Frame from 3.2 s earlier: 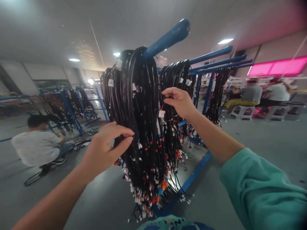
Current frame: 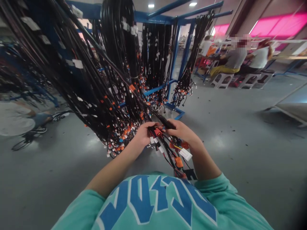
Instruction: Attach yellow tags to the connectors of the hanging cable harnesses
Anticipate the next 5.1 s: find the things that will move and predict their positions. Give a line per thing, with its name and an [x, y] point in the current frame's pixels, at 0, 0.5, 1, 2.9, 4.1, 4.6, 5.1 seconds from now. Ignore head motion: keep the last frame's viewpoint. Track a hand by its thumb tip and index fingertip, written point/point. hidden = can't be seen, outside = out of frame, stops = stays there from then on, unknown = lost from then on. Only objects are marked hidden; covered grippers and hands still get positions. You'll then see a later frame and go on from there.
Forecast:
black cable harness bunch with connectors: [153, 115] [155, 115] [143, 121] [144, 110] [164, 113] [173, 119] [164, 117]
left hand: [155, 124]/[158, 124] [156, 115]/[159, 116] [146, 127]/[147, 129] [129, 147]/[131, 146] [172, 118]/[189, 126] unknown

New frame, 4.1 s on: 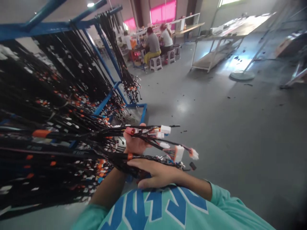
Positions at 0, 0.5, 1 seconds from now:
black cable harness bunch with connectors: [113, 134] [119, 140] [112, 141]
right hand: [136, 191]/[124, 165] [163, 141]/[157, 127] [155, 133]/[151, 125]

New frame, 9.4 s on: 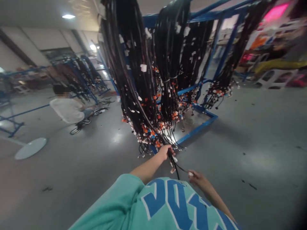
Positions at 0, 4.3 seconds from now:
black cable harness bunch with connectors: [162, 139] [142, 112]
left hand: [171, 145]/[173, 148] [154, 100]/[154, 107]
right hand: [189, 176]/[188, 173] [151, 119]/[149, 119]

